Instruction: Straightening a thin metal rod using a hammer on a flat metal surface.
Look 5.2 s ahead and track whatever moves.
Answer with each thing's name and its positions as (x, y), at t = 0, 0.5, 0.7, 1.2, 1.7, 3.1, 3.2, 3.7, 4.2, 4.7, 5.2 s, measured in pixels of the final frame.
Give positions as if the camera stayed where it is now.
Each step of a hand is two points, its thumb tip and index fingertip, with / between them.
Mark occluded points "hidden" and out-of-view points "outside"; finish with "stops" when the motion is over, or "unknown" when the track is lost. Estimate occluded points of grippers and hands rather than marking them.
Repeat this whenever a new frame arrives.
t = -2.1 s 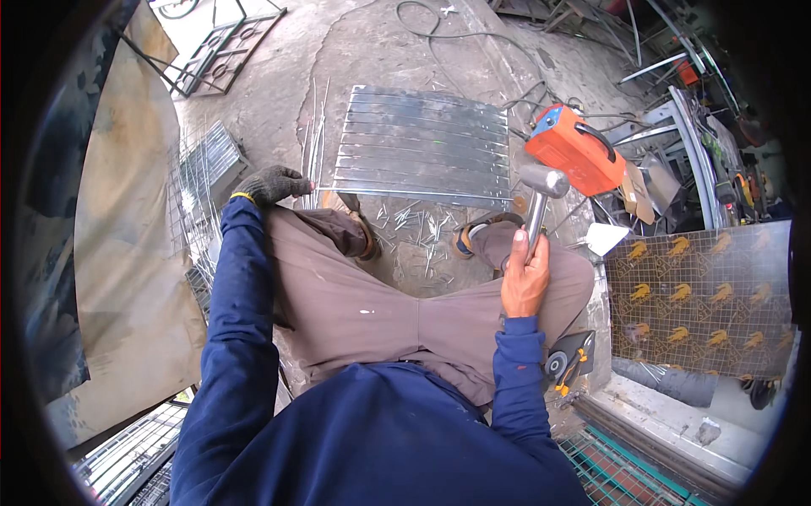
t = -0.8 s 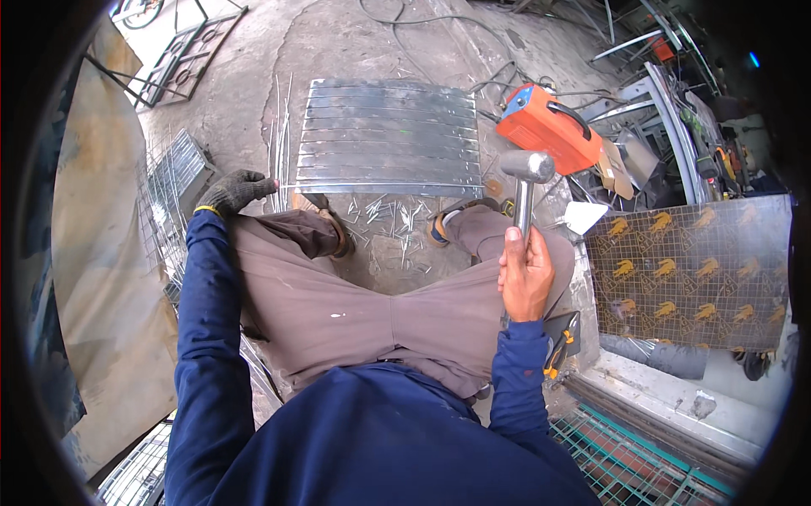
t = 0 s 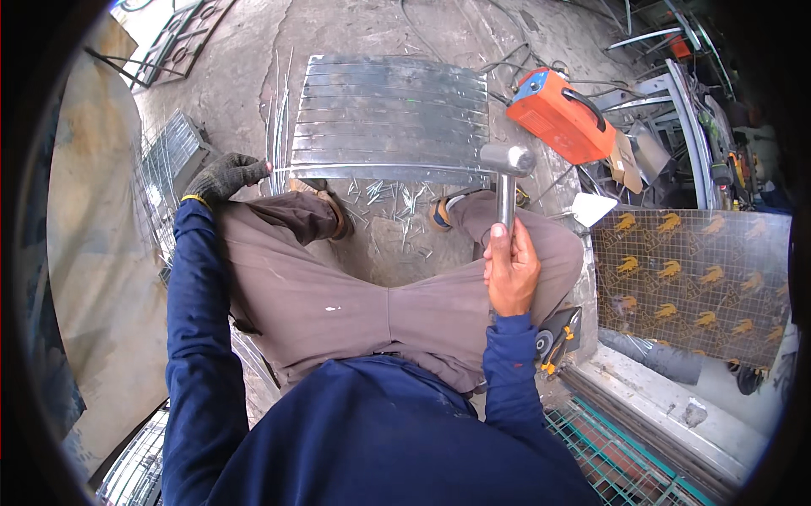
steel hammer: (506, 200) (496, 202) (492, 201) (490, 201) (479, 195) (480, 205) (480, 205) (477, 195) (481, 196) (501, 200) (469, 185)
thin metal rod: (384, 164) (379, 171) (381, 171) (351, 148) (398, 126) (448, 110) (444, 110) (351, 129) (386, 155) (389, 164) (387, 166)
left hand: (273, 170)/(258, 183) (276, 170)/(253, 187) (276, 168)/(252, 186) (272, 160)/(259, 175) (403, 166)/(422, 160) (436, 129)/(488, 115) (436, 131)/(486, 117) (280, 150)/(286, 141) (286, 165)/(288, 167) (289, 173)/(291, 170) (290, 175)/(291, 173)
right hand: (496, 229)/(501, 213) (486, 227)/(489, 220) (485, 227)/(483, 226) (483, 227)/(485, 216) (474, 221)/(472, 222) (475, 220)/(472, 222) (474, 220)/(472, 223) (472, 220)/(472, 215) (474, 219)/(472, 226) (490, 229)/(487, 218) (458, 213)/(458, 210)

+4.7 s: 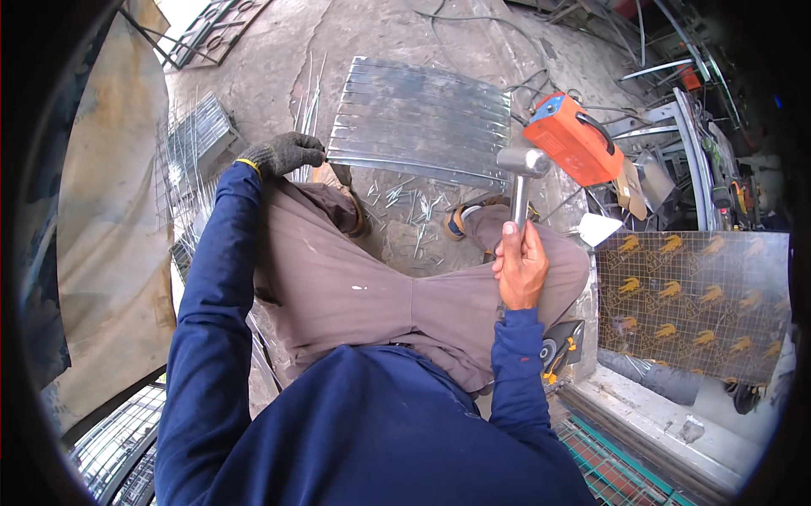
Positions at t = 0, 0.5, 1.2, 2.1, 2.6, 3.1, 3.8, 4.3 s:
steel hammer: (520, 201) (491, 186) (470, 184) (504, 189) (489, 193) (498, 191) (472, 190) (501, 196)
thin metal rod: (416, 164) (414, 166) (415, 166) (415, 165) (412, 170) (411, 166) (414, 166) (393, 90)
left hand: (321, 161)/(322, 160) (321, 163)/(322, 162) (323, 163)/(323, 163) (320, 163)/(321, 161) (317, 162)/(317, 164) (317, 158)/(312, 163) (319, 158)/(313, 163) (360, 148)/(363, 152)
right hand: (509, 225)/(505, 218) (480, 209)/(479, 210) (466, 207)/(470, 205) (488, 213)/(492, 207) (482, 214)/(485, 213) (485, 214)/(486, 212) (468, 208)/(472, 209) (490, 211)/(493, 219)

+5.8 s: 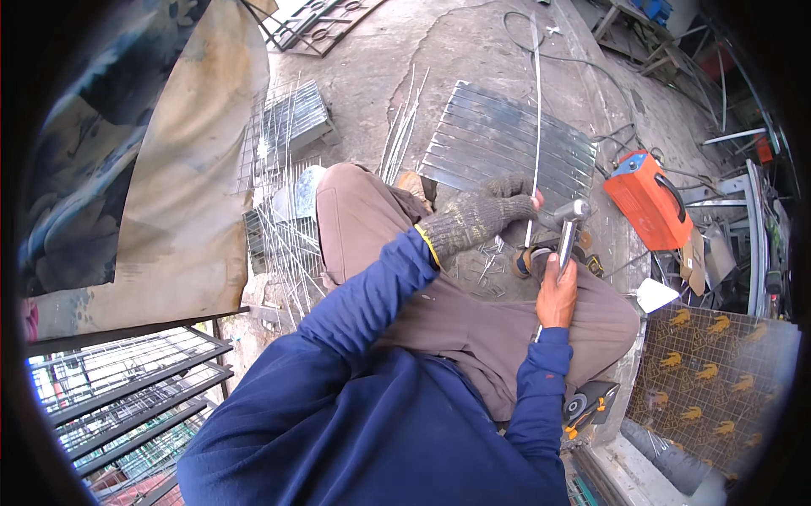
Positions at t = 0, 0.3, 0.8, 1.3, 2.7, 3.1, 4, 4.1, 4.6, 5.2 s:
steel hammer: (566, 239) (566, 240) (565, 243) (589, 266) (553, 238) (558, 247) (598, 249) (596, 250) (564, 247) (572, 256)
thin metal rod: (539, 130) (497, 130) (508, 161) (496, 196) stops
left hand: (536, 204)/(538, 207) (422, 146)/(426, 139) (398, 145)/(399, 146) (404, 160)/(393, 164) (402, 164)/(391, 169) stops
right hand: (553, 255)/(553, 263) (552, 256)/(553, 264) (552, 257)/(551, 269) (586, 275)/(570, 268) (548, 261)/(557, 255) (544, 267)/(545, 263) (578, 267)/(579, 260) (579, 269)/(584, 259) (550, 265)/(553, 266) (559, 269)/(560, 264)

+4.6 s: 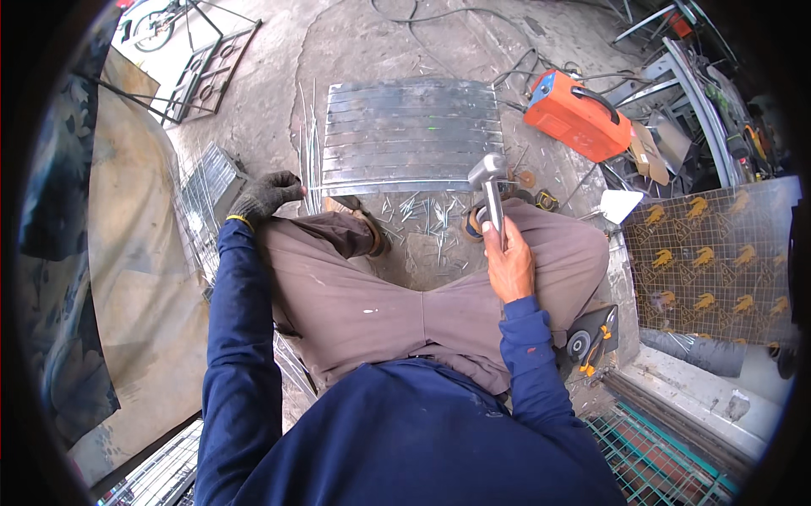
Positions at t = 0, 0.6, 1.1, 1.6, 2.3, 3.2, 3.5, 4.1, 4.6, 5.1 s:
steel hammer: (494, 202) (505, 208) (514, 194) (489, 204) (476, 199) (471, 193) (458, 190) (442, 205) (455, 191) (453, 187)
left hand: (303, 194)/(297, 195) (307, 196)/(299, 198) (305, 196)/(296, 197) (306, 196)/(300, 198) (307, 191)/(304, 193) (317, 192)/(314, 192) (317, 193)/(314, 195) (326, 191)/(322, 193) stops
right hand: (486, 227)/(492, 225) (496, 228)/(498, 220) (504, 220)/(501, 216) (483, 231)/(487, 219) (471, 230)/(479, 217) (461, 224)/(475, 204) (453, 221)/(463, 203) (439, 230)/(450, 211) (448, 226)/(461, 205) (443, 221)/(456, 202)

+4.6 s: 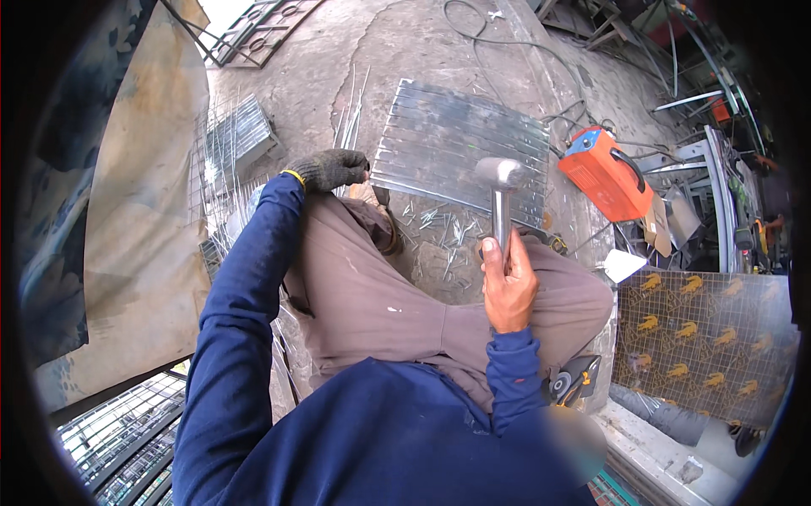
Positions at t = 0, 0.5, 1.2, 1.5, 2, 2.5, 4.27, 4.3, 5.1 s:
steel hammer: (501, 216) (499, 212) (468, 202) (433, 210) (456, 199) (461, 204) (503, 207) (505, 207) (499, 301)
thin metal rod: (451, 196) (448, 193) (449, 193) (453, 197) (447, 196) (448, 198) (483, 191) (483, 192) (541, 162)
left hand: (369, 177)/(361, 179) (368, 177)/(362, 177) (371, 178)/(365, 177) (374, 180)/(363, 179) (375, 184)/(364, 184) (379, 181)/(365, 182) (464, 251)/(472, 250) (463, 250)/(472, 250) (534, 176)/(554, 184)
right hand: (488, 246)/(501, 230) (484, 241)/(497, 226) (457, 232)/(471, 214) (430, 233)/(448, 207) (450, 225)/(462, 209) (448, 231)/(464, 214) (496, 227)/(497, 220) (496, 227)/(496, 221) (496, 246)/(491, 236)

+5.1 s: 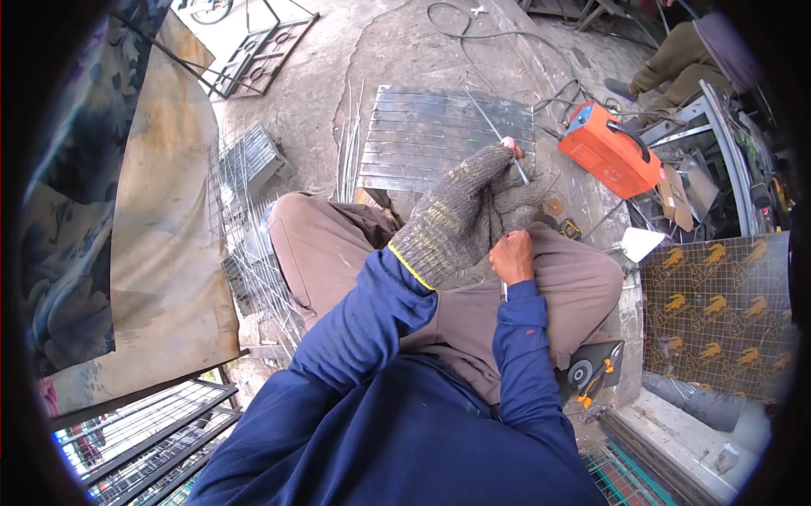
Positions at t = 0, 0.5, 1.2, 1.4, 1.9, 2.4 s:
steel hammer: (504, 290) (504, 289) (497, 193) (492, 195) (534, 223) (564, 230)
thin metal rod: (497, 133) (498, 133) (419, 79) (406, 119) (450, 169) (449, 187)
left hand: (492, 148)/(515, 153) (488, 146)/(517, 149) (353, 177)/(360, 157) (331, 157)/(329, 149) (352, 168)/(344, 173) (351, 179)/(342, 184)
right hand: (494, 234)/(490, 225) (493, 234)/(491, 231) (487, 212)/(489, 211) (485, 220)/(492, 219) (530, 240)/(519, 234) (554, 244)/(551, 242)

